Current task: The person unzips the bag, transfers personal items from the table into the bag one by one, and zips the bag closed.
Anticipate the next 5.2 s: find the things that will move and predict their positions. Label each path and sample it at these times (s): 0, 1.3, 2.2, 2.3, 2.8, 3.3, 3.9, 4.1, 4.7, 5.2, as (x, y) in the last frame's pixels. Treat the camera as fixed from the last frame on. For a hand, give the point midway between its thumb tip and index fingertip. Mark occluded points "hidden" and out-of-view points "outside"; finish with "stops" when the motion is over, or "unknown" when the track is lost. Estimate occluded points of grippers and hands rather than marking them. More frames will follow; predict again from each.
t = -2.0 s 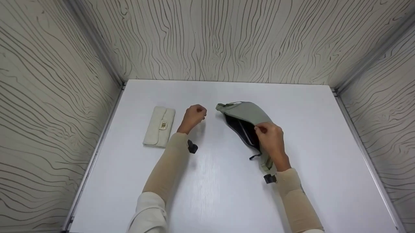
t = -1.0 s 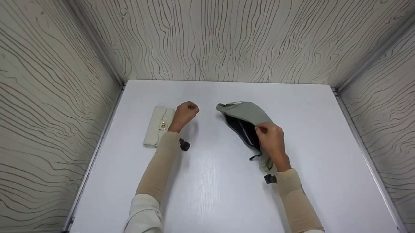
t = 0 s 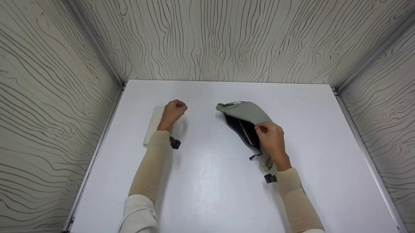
left hand: (191, 112) (181, 110) (176, 112) (175, 112) (171, 113) (168, 115) (165, 119) (164, 121) (164, 125) (165, 128)

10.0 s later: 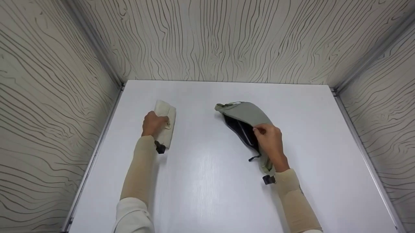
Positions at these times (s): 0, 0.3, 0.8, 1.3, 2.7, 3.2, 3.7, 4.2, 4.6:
cream wallet with gold clasp: (163, 124) (163, 124) (165, 124) (166, 123) (173, 123) (176, 122) (178, 122) (180, 122) (183, 122)
left hand: (168, 124) (169, 123) (171, 123) (173, 122) (179, 120) (182, 120) (183, 120) (186, 120) (188, 119)

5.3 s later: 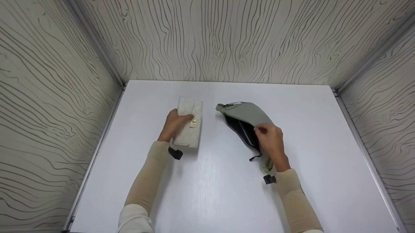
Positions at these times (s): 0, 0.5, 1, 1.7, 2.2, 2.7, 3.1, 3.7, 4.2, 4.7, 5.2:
cream wallet with gold clasp: (188, 122) (192, 124) (196, 126) (200, 128) (202, 129) (205, 130) (206, 132) (210, 135) (212, 136) (214, 137) (217, 138)
left hand: (194, 120) (198, 121) (201, 121) (206, 126) (208, 127) (211, 128) (213, 129) (215, 132) (219, 134) (221, 135) (223, 136)

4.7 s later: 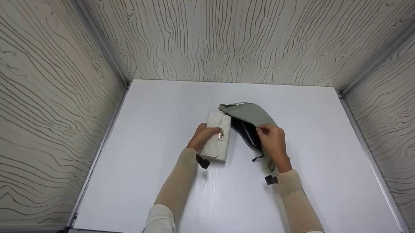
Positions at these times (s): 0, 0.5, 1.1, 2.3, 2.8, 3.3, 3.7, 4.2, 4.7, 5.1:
cream wallet with gold clasp: (217, 137) (219, 138) (223, 139) (231, 140) (234, 139) (236, 139) (238, 137) (240, 134) (241, 131) (242, 129)
left hand: (223, 135) (226, 136) (231, 138) (239, 140) (242, 139) (244, 139) (247, 137) (248, 133) (247, 130) (246, 129)

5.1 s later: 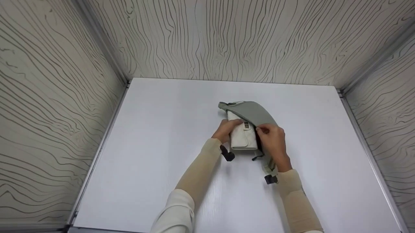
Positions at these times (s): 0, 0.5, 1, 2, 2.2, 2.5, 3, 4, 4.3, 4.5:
left hand: (246, 128) (247, 126) (247, 125) (251, 124) (251, 123) (251, 123) (253, 124) (254, 125) stops

